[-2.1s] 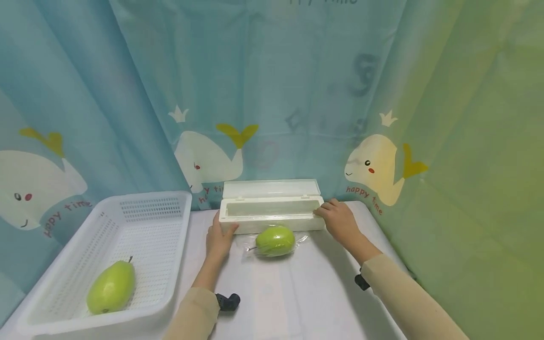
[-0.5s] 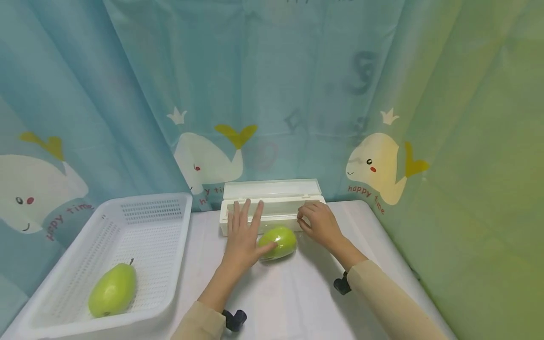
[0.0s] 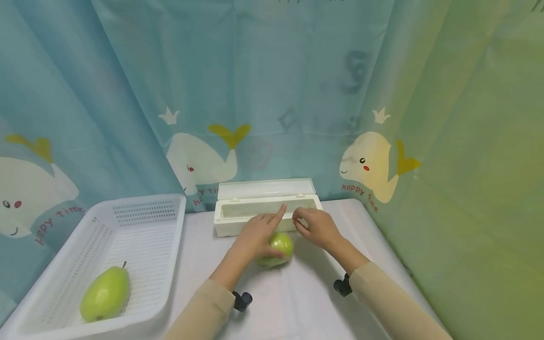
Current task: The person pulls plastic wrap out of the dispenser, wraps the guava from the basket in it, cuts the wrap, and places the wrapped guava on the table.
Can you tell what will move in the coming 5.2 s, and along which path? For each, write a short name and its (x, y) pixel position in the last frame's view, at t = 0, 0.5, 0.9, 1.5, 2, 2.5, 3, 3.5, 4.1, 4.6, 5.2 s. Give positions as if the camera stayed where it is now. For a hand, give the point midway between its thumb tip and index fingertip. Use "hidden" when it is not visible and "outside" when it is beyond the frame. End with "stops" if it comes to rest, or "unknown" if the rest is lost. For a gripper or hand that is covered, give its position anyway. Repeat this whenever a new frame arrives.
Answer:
green guava in plastic wrap: (275, 249) (273, 247) (271, 244) (270, 244) (269, 242) (270, 238) stops
left hand: (285, 232) (279, 235) (276, 237) (275, 235) (273, 232) (276, 237) (272, 236) (274, 231) (268, 229) stops
right hand: (295, 221) (294, 229) (289, 242) (279, 250) (271, 253) (285, 239) (291, 227) (282, 234) (272, 259) (255, 275) (281, 252)

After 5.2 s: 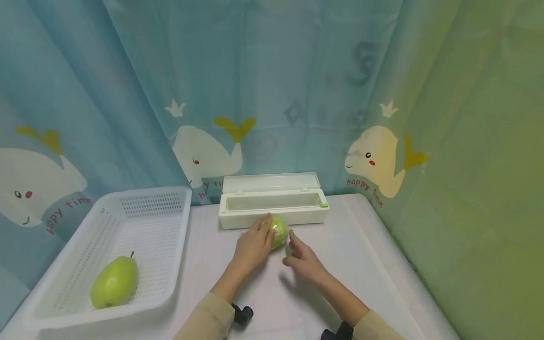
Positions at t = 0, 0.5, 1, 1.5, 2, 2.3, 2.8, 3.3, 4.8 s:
green guava in plastic wrap: (275, 231) (278, 237) (275, 245) (273, 247) (273, 249) (273, 251) (275, 251) (277, 250) (286, 257)
left hand: (274, 223) (279, 233) (271, 234) (260, 235) (263, 242) (265, 244) (267, 246) (264, 239) (282, 235)
right hand: (285, 246) (292, 239) (280, 241) (277, 248) (279, 253) (280, 255) (281, 257) (283, 256) (283, 262)

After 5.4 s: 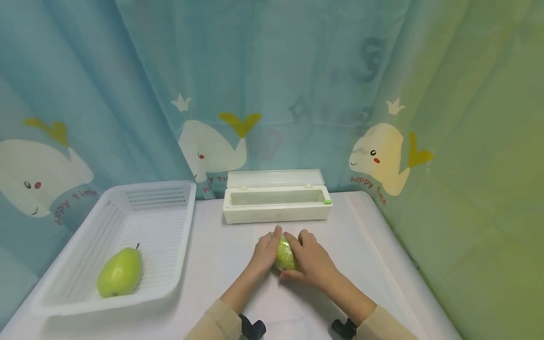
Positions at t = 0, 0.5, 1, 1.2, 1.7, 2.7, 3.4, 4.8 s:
green guava in plastic wrap: (285, 253) (281, 256) (279, 258) (281, 258) (285, 254) (315, 247) (342, 238) (363, 231)
left hand: (280, 235) (275, 239) (275, 244) (276, 242) (263, 224) (297, 243) (325, 232) (353, 237)
right hand: (282, 256) (277, 261) (276, 262) (277, 261) (285, 251) (320, 239) (351, 230) (374, 225)

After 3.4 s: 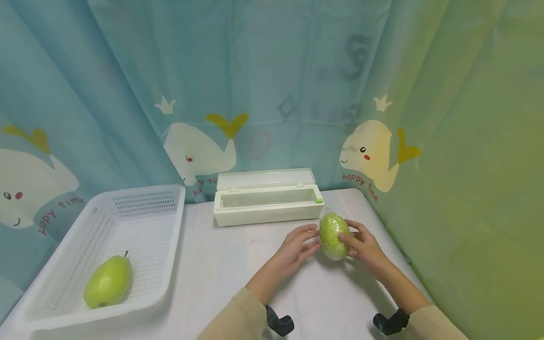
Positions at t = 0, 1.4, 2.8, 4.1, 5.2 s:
green guava in plastic wrap: (334, 236) (356, 229) (357, 225) stops
left hand: (316, 231) (345, 235) (260, 211) (239, 204) (234, 200)
right hand: (342, 228) (366, 222) (351, 205) (291, 203) (293, 203)

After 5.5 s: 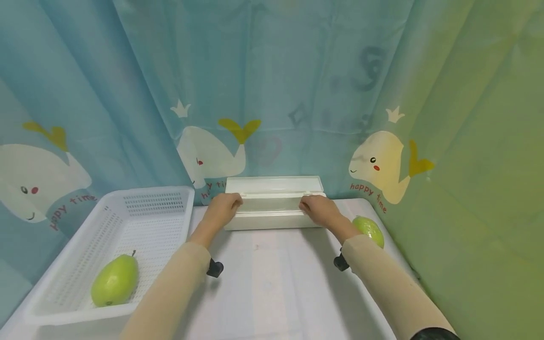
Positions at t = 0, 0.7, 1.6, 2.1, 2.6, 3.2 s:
clear plastic wrap sheet: (271, 204) (271, 201) (272, 194) (273, 191) (273, 188) (274, 186)
left hand: (239, 203) (236, 200) (232, 189) (230, 183) (230, 179) (228, 172)
right hand: (301, 208) (306, 201) (309, 186) (310, 180) (312, 175) (315, 168)

